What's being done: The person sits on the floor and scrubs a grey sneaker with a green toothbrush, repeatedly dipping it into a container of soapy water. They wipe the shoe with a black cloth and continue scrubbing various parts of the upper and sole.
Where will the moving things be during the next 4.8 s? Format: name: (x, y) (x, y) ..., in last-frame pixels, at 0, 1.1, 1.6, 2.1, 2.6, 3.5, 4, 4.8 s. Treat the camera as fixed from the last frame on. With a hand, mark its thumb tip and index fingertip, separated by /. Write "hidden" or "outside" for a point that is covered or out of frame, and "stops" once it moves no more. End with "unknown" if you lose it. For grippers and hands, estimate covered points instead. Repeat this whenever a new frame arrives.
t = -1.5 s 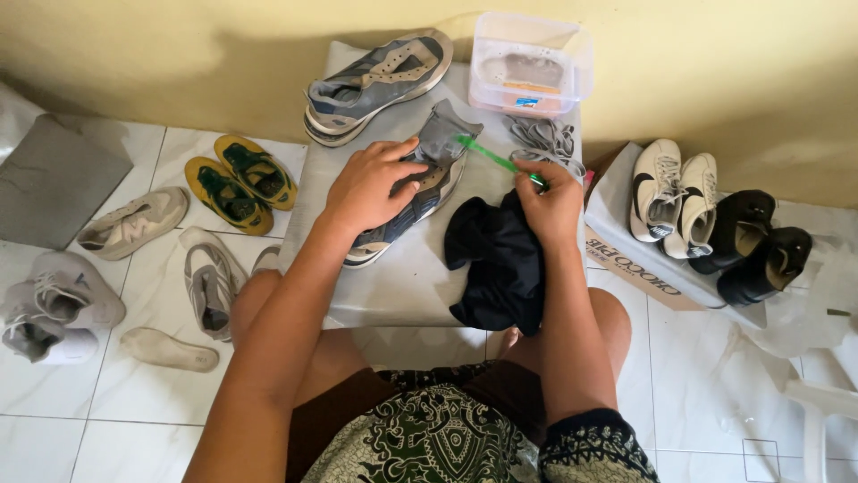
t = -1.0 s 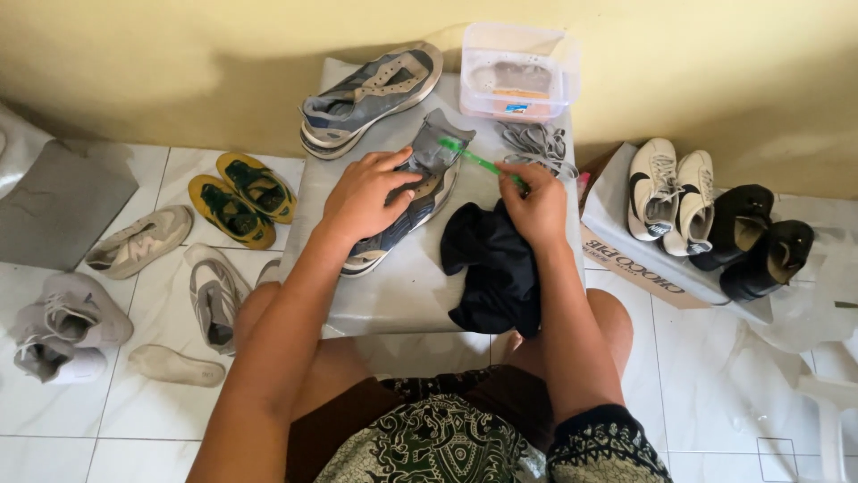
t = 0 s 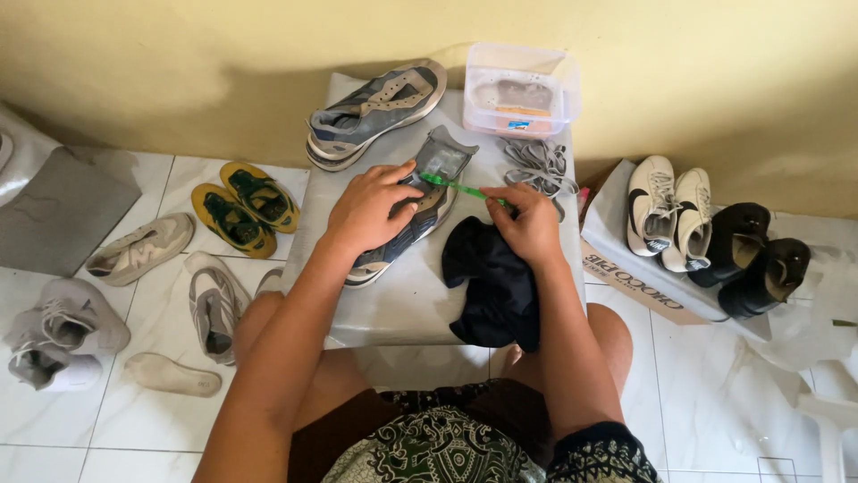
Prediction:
green toothbrush: (466, 189) (478, 177) (553, 95) (560, 104) (568, 151) (476, 179) (467, 183) (480, 180)
left hand: (412, 210)/(418, 198) (412, 209)/(417, 198) (411, 203)/(425, 186) (425, 169)/(422, 135) (427, 148)/(425, 131) (423, 175)/(433, 172) (438, 187)/(427, 167) (436, 186)/(421, 171)
right hand: (489, 205)/(485, 194) (501, 197)/(495, 183) (578, 135)/(566, 110) (585, 122)/(572, 112) (587, 197)/(578, 169) (501, 208)/(492, 190) (496, 212)/(485, 197) (507, 209)/(495, 190)

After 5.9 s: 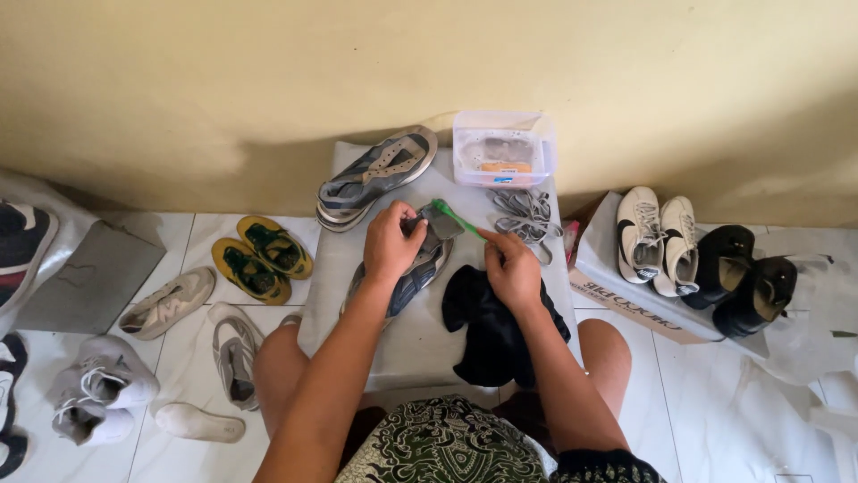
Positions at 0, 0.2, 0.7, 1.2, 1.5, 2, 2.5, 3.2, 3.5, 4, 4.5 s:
left hand: (427, 226)/(413, 219) (424, 222)/(412, 218) (420, 222)/(412, 217) (419, 222)/(411, 218) (418, 222)/(415, 215) (418, 227)/(430, 224) (416, 225)/(427, 221) (421, 226)/(419, 218) (420, 222)/(420, 213) stops

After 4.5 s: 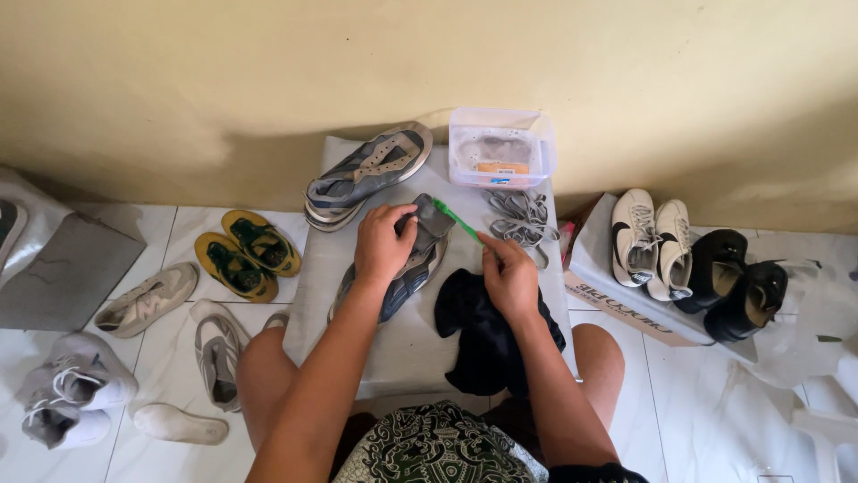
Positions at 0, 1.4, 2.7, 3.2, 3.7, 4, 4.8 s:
green toothbrush: (463, 224) (522, 163) (531, 186) (469, 229) (470, 226) (472, 227) (473, 243)
left hand: (417, 222)/(415, 211) (411, 218)/(412, 208) (411, 213)/(409, 199) (439, 242)/(419, 200) stops
right hand: (489, 253)/(478, 237) (541, 169)/(535, 165) (557, 223)/(546, 202) (497, 251)/(486, 241) (497, 249)/(485, 238) (500, 250)/(489, 238) (501, 259)/(491, 248)

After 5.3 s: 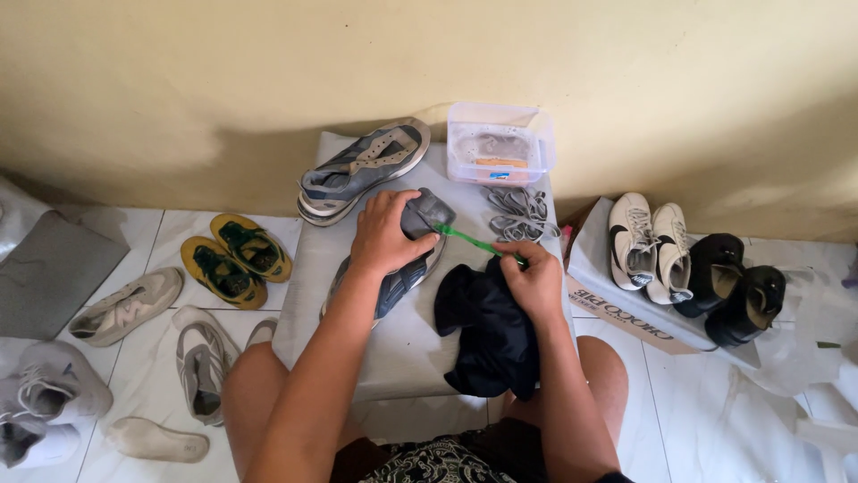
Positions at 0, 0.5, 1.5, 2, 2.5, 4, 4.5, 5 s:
green toothbrush: (479, 244) (480, 241) (461, 229) (457, 222) (452, 215) (536, 160) (543, 155) (549, 155)
right hand: (506, 260)/(495, 248) (508, 259)/(497, 246) (490, 254)/(477, 238) (489, 257)/(471, 230) (486, 248)/(465, 222) (556, 177)/(544, 164) (558, 165)/(555, 157) (472, 317)/(475, 287)

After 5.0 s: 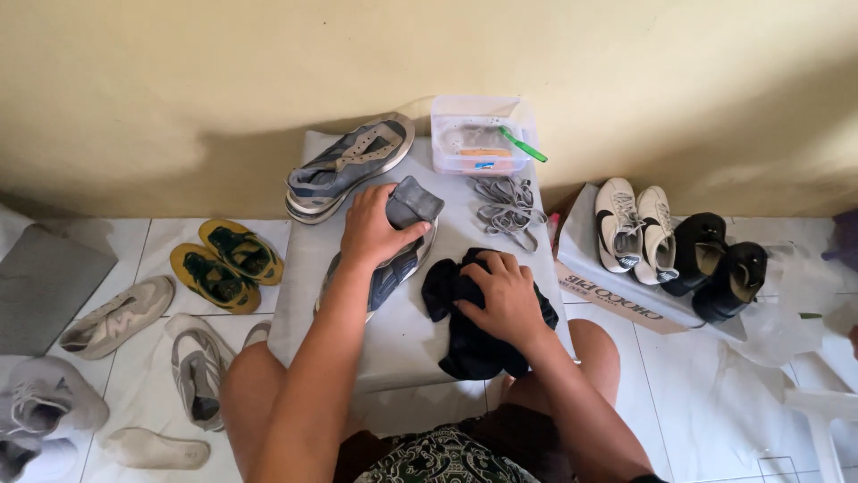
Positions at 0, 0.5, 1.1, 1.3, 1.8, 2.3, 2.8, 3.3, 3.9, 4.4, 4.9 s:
grey sneaker: (381, 260) (374, 260) (374, 252) (371, 256) (373, 259) (369, 258) (380, 261) (375, 270) (389, 257) (394, 248) (396, 250)
black cloth: (485, 315) (439, 244) (437, 245) (436, 260) (454, 256) (441, 263) (452, 270) (448, 271) (472, 286) (524, 263) (527, 276)
left hand: (427, 232)/(397, 190) (405, 213)/(397, 194) (390, 216)/(390, 194) (399, 219)/(399, 188) (416, 232)/(398, 189) (399, 231)/(396, 190) (351, 180)/(379, 170) (345, 179)/(379, 171) (399, 195)/(398, 179) (345, 179)/(396, 194) (332, 180)/(385, 188)
right hand: (461, 305)/(463, 275) (433, 200)/(416, 149) (420, 204)/(423, 186) (432, 231)/(431, 211) (451, 214)/(450, 188) (425, 219)/(431, 209) (450, 225)/(448, 202) (409, 239)/(406, 216) (479, 251)/(480, 234) (556, 206)/(548, 184) (542, 282)/(540, 256)

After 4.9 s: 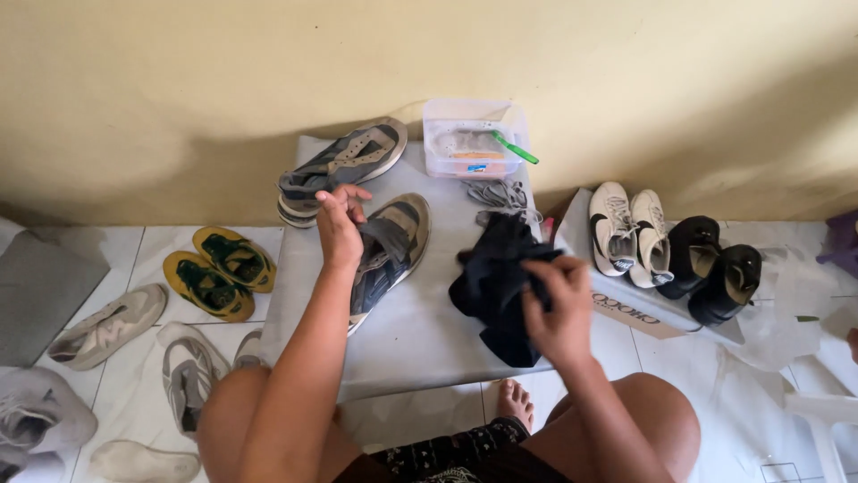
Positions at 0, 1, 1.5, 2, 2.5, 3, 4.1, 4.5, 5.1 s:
green toothbrush: (515, 148) (512, 140) (510, 158) (514, 158) (502, 155) (423, 214) (421, 223) (421, 226) (428, 239)
grey sneaker: (382, 260) (368, 258) (366, 255) (367, 262) (363, 263) (359, 261) (357, 271) stops
black cloth: (504, 286) (479, 300) stops
left hand: (317, 191)/(371, 199) (359, 223)/(375, 225) (387, 209)/(386, 217) (392, 246)/(369, 227) (387, 238)/(383, 243) (375, 236)/(372, 246) (351, 226)/(360, 236) stops
right hand: (527, 291)/(525, 265) (531, 154)/(528, 148) (545, 169)/(536, 163) (547, 181)/(539, 168) (524, 198)/(519, 183) (456, 230)/(449, 219) (453, 227)/(451, 229) (454, 229)/(452, 233) (455, 237)/(456, 237)

